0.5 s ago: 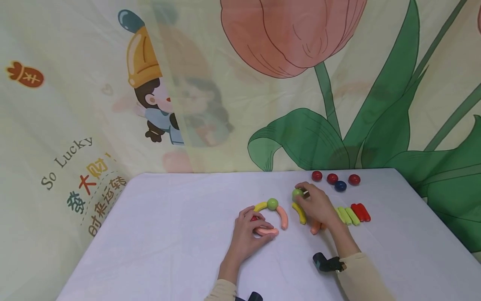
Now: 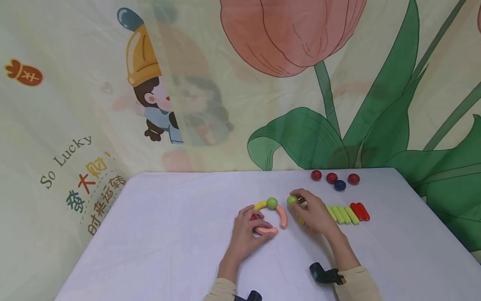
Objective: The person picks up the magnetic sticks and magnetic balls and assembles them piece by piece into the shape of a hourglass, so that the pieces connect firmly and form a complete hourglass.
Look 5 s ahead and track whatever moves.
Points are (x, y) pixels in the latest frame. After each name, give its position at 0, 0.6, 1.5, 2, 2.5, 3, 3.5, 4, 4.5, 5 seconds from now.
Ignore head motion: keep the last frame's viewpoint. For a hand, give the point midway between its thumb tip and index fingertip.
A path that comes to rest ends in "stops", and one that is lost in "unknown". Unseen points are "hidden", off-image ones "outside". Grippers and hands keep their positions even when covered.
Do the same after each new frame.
green magnetic ball: (292, 201) (281, 214) (280, 218) (279, 220) (279, 221) (280, 220) (281, 222) (283, 226) (284, 225) (284, 221)
left hand: (273, 232) (273, 231) (271, 229) (270, 227) (270, 226) (270, 226) (271, 228) (272, 231) (272, 230) (257, 213)
right hand: (290, 201) (279, 215) (278, 221) (280, 219) (281, 223) (280, 224) (282, 221) (283, 220) (284, 216) (280, 212)

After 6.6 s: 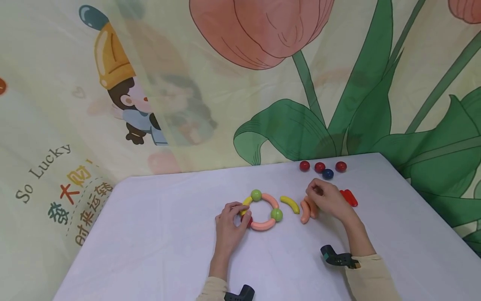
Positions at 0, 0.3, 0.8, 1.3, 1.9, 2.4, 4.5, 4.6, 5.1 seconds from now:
short red magnetic stick: (352, 198) (352, 198) hidden hidden (350, 196) (352, 195) (294, 197) (293, 197) (286, 201)
right hand: (307, 193) (313, 190) (330, 185) (349, 185) (354, 196) (354, 196) (291, 203) (290, 204) (282, 206)

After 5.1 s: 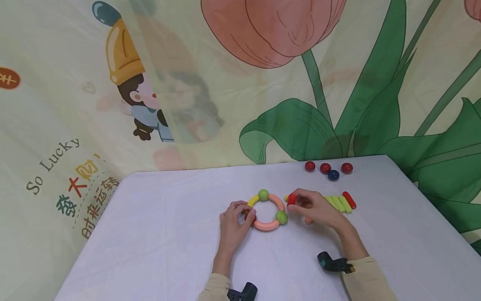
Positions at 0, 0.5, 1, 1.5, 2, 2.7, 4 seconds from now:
short red magnetic stick: (292, 201) (287, 203) (284, 205) (283, 207) (284, 207) (284, 200) (276, 200)
right hand: (287, 206) (282, 208) (280, 211) (279, 212) (279, 216) (285, 211) (317, 190)

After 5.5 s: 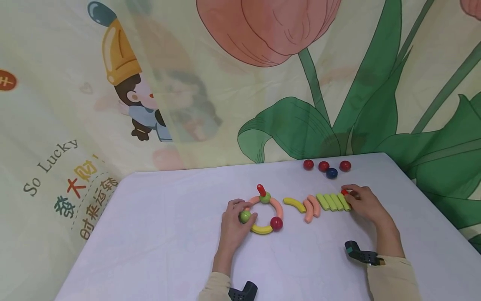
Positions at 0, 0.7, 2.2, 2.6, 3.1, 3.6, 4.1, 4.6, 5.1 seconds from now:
short red magnetic stick: (346, 195) (349, 196) (314, 188) (305, 191) (295, 195) (289, 198) (284, 201) (281, 204) (281, 207)
right hand: (345, 193) (348, 189) (313, 182) (303, 185) (294, 190) (288, 194) (282, 198) (279, 201) (277, 206)

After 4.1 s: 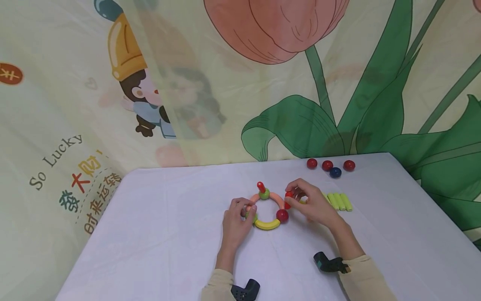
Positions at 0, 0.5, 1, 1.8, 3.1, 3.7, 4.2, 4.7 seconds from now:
green magnetic ball: (265, 194) (265, 194) (265, 194) (265, 195) (264, 197) (262, 198) (259, 199) (253, 199)
short red magnetic stick: (261, 187) (261, 187) (261, 187) (262, 188) (262, 188) (259, 190) (256, 190) (250, 191)
left hand: (254, 207) (254, 207) (254, 206) (254, 197) (257, 199) (255, 200) (254, 198) (250, 198)
right hand: (285, 196) (282, 200) (281, 205) (282, 214) (283, 214) (324, 192) (342, 192) (342, 198)

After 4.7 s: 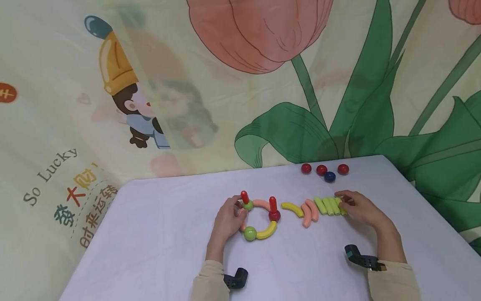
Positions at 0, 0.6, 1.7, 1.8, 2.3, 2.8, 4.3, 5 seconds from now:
green magnetic ball: (248, 206) (244, 204) (242, 207) (241, 208) (247, 219) (248, 224) stops
short red magnetic stick: (245, 197) (241, 197) (240, 201) (240, 201) (245, 212) (248, 216) stops
short red magnetic stick: (273, 204) (270, 196) (264, 188) (264, 188) (262, 191) (259, 194) stops
short light green magnetic stick: (341, 205) (341, 205) (342, 200) (341, 199) (335, 197) (327, 198) (303, 200) (296, 203)
left hand: (245, 205) (244, 205) (245, 207) (245, 208) (242, 217) (241, 205) (246, 208) (246, 209)
right hand: (336, 202) (337, 202) (339, 194) (339, 193) (332, 189) (323, 191) (299, 195) (293, 199)

